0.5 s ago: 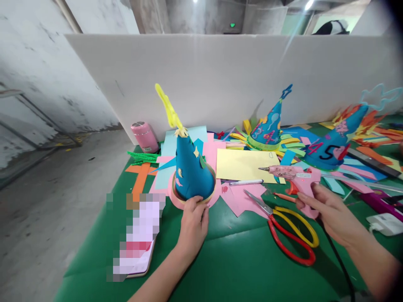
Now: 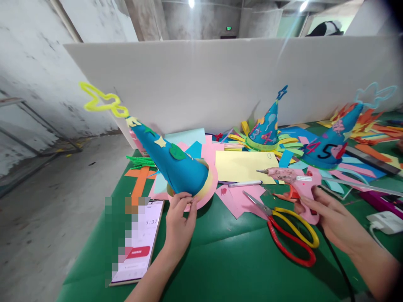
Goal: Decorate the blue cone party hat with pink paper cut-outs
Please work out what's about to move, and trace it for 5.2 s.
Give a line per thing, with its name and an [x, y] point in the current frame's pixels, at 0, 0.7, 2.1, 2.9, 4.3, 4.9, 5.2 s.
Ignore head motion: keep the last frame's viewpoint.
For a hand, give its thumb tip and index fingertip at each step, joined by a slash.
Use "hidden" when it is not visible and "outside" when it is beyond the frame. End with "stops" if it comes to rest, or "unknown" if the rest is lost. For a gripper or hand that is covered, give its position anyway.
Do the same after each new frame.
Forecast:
blue cone party hat with yellow topper and pink brim: [176, 166] [197, 176] stops
pink hot glue gun: [301, 184] [252, 200] [251, 205] [248, 203] [239, 206] stops
left hand: [195, 202]/[198, 203] [207, 217]/[213, 215] [207, 215]/[211, 215] [202, 217]/[208, 213] [204, 219]/[211, 215] [204, 220]/[211, 217] [205, 221]/[210, 221]
right hand: [301, 197]/[302, 196] [255, 220]/[249, 208] [252, 225]/[248, 211] [250, 223]/[246, 214] [240, 227]/[238, 213] [240, 227]/[238, 212] [237, 226]/[235, 208]

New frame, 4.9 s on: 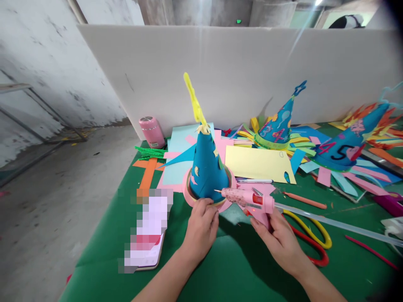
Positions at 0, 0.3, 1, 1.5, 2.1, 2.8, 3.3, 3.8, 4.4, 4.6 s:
pink hot glue gun: [253, 201] [250, 202] [249, 200] [247, 202] [254, 201] [250, 201] [252, 200] [251, 201] [266, 191] [297, 182]
right hand: [253, 221]/[250, 207] [251, 221]/[248, 203] [250, 219]/[247, 203] [249, 222]/[247, 209] [252, 220]/[251, 206] [250, 221]/[248, 207] [251, 220]/[249, 204] [252, 220]/[249, 204] [266, 208]/[263, 204] [287, 199]/[290, 195]

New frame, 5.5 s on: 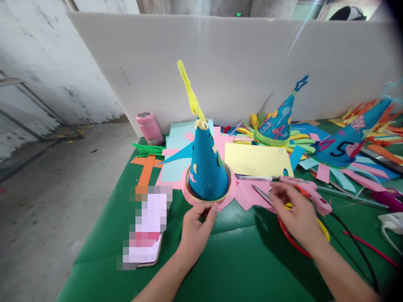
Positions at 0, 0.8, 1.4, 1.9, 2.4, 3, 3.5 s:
small pink paper star: hidden [211, 189] [211, 186] [211, 184] [212, 184] stops
left hand: [216, 209]/[218, 212] [207, 197]/[194, 191] [211, 187]/[185, 163] [209, 185]/[186, 162] [205, 184]/[190, 162] [212, 181]/[188, 159] [209, 181]/[189, 160]
right hand: [273, 195]/[271, 187] [218, 188]/[216, 192] [218, 185]/[215, 189] [218, 183]/[223, 177] [220, 180]/[224, 165] [219, 183]/[224, 165] [221, 181]/[225, 165]

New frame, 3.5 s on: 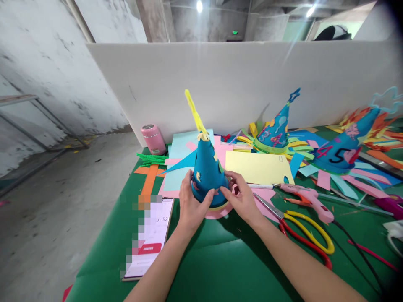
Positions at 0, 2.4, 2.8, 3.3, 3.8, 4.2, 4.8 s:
pink hot glue gun: [309, 197] [309, 197] [309, 197] [309, 197] [309, 197] [309, 196] [336, 186]
left hand: [211, 190]/[191, 170] [238, 261]/[241, 271] [270, 257]/[266, 232] [271, 242]/[258, 214] [271, 243]/[261, 217] [270, 243]/[261, 217] unknown
right hand: [222, 189]/[225, 174] [378, 195]/[376, 215] [322, 223]/[321, 210] [307, 239]/[298, 218] [312, 239]/[302, 223] [314, 207]/[316, 194] [341, 202]/[345, 188]

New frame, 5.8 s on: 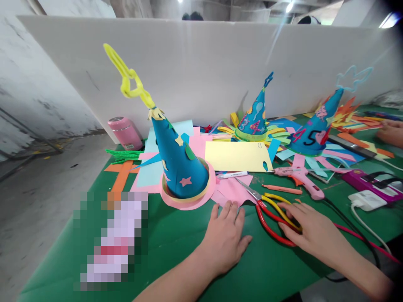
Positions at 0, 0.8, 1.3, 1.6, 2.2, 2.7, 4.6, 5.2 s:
scissors with red and yellow handles: [273, 211] [277, 187] [282, 198] stops
pink paper sheet: [234, 190] [234, 190] [234, 190] [234, 190] [242, 190] [244, 183] [235, 214] [323, 204]
left hand: [252, 237]/[246, 211] [245, 215]/[241, 202] [236, 221]/[226, 200] [235, 220]/[226, 199] [241, 215]/[232, 195] [241, 209]/[229, 186] [222, 212]/[223, 223] [270, 278]/[261, 280]
right hand: [283, 222]/[279, 207] [273, 202]/[271, 189] [244, 204]/[240, 196] [246, 208]/[242, 202] [266, 183]/[263, 188] [262, 177]/[261, 183] [297, 225]/[288, 214] [329, 195]/[320, 188]

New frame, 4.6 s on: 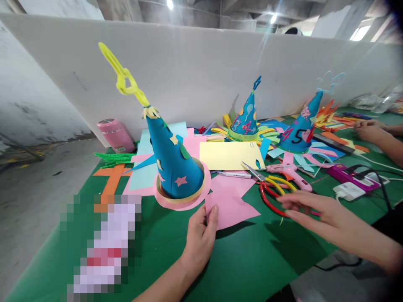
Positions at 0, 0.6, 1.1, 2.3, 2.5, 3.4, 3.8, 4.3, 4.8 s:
pink paper sheet: [230, 207] [308, 193] [298, 185] [230, 205] [225, 201] [239, 176] [239, 176] [238, 178] [229, 185]
left hand: [218, 209]/[219, 219] [265, 269]/[257, 273] [254, 274]/[239, 231] [222, 211]/[225, 208] [218, 206]/[220, 198] [242, 231]/[244, 245] [234, 210]/[232, 235] [234, 212]/[237, 227] [235, 209]/[236, 225]
right hand: [287, 216]/[280, 206] [315, 186]/[307, 180] [307, 179]/[304, 174] [280, 189]/[278, 184] [256, 198]/[251, 196] [247, 179]/[248, 183] [248, 179]/[249, 183] [247, 180]/[248, 186] [244, 196]/[242, 181]

